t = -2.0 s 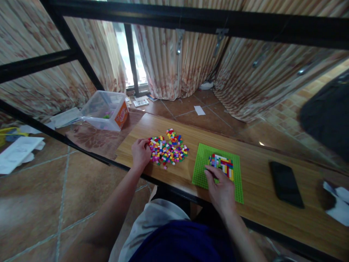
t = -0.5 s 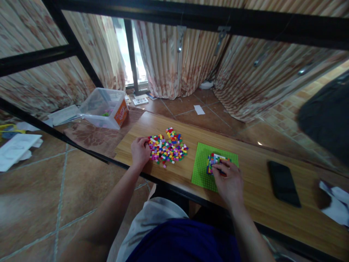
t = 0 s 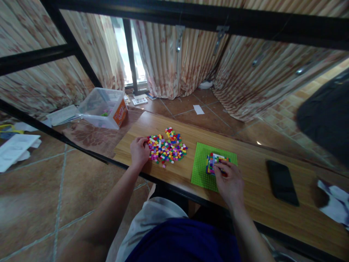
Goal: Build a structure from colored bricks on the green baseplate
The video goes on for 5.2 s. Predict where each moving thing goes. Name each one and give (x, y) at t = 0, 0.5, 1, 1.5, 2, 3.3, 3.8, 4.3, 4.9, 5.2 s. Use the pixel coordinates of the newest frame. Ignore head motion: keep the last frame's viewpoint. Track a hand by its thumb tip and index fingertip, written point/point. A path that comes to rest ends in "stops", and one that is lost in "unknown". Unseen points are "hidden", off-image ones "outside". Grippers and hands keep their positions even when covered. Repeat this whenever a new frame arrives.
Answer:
small pink brick: (164, 166) (164, 166) (164, 166) (164, 166) (164, 166) (213, 165) (211, 165) (211, 166) hidden hidden
right hand: (216, 167)/(214, 166) (217, 173)/(211, 168) (217, 176)/(210, 169) (217, 175)/(213, 167) (171, 173)/(169, 170) (214, 168)/(210, 166) (213, 167)/(208, 166) (212, 166)/(212, 173) (212, 166)/(209, 172) (214, 168)/(208, 170)

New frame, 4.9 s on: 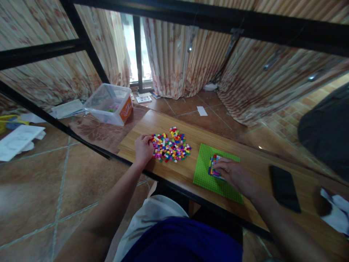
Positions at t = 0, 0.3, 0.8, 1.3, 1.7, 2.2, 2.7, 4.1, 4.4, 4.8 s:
right hand: (215, 168)/(212, 174) (217, 169)/(211, 171) (225, 176)/(211, 170) (231, 168)/(224, 160) (226, 163)/(224, 157) (237, 173)/(233, 167) (230, 187)/(235, 182) (212, 149)/(221, 145) (213, 150)/(220, 145) (215, 150)/(219, 146)

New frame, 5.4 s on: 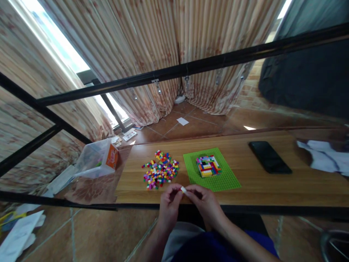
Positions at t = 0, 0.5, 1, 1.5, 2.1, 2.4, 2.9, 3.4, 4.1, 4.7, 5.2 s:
long white brick: (183, 189) (192, 190) (203, 183) (214, 163) (199, 159) stops
small red brick: hidden hidden hidden hidden hidden hidden hidden hidden (173, 180) (173, 181) (181, 179)
left hand: (183, 191)/(183, 190) (192, 192)/(191, 192) (179, 183)/(179, 182) (174, 181)/(176, 182) (174, 181)/(176, 181) (174, 181)/(176, 180) (174, 182)/(176, 181) (174, 182)/(177, 180) (172, 183)/(174, 177) (174, 183)/(173, 176) (173, 182)/(174, 179)
right hand: (184, 193)/(181, 194) (191, 192)/(190, 194) (205, 181)/(200, 179) (215, 165)/(211, 163) (201, 158)/(199, 160) (201, 158)/(199, 160) (200, 159)/(200, 162) (201, 159)/(199, 161) (177, 183)/(174, 180) (175, 181)/(174, 183) (180, 181)/(180, 181)

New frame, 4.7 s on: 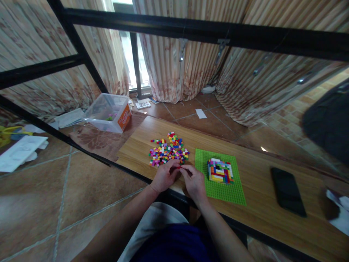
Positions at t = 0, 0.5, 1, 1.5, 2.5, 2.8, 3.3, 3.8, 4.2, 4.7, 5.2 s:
small red brick: (178, 167) (188, 170) (213, 169) (224, 159) (220, 161) (220, 161) hidden hidden hidden hidden hidden
small yellow brick: hidden (180, 167) (180, 167) (180, 167) (180, 167) (180, 167) (180, 167) (180, 168) (180, 169) (194, 170) (237, 165)
right hand: (181, 169)/(178, 169) (187, 171)/(186, 170) (213, 173)/(211, 170) (224, 161)/(224, 160) (219, 161)/(218, 160) (220, 162)/(218, 159) (193, 172)/(188, 168) (182, 169)/(178, 169) (182, 170)/(179, 172) (195, 173)/(192, 169) (236, 166)/(234, 164)

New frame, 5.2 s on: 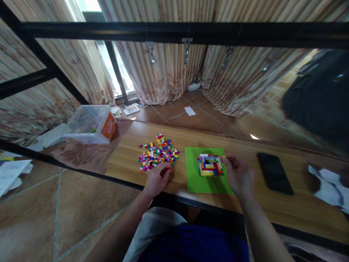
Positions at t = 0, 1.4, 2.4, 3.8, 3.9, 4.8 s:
small yellow brick: (224, 157) (209, 155) hidden hidden hidden hidden
small dark red brick: hidden hidden (169, 167) (217, 155) (214, 154) (211, 155)
right hand: (223, 158)/(222, 157) (210, 156)/(208, 156) (169, 169)/(168, 170) (217, 155)/(215, 155) (214, 154)/(213, 155) (211, 155)/(210, 157)

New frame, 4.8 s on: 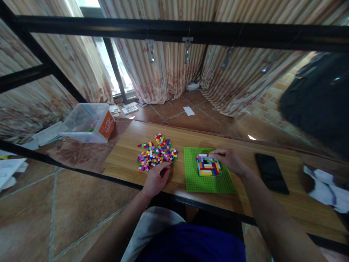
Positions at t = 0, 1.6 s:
right hand: (210, 155)/(208, 157) (169, 170)/(165, 168)

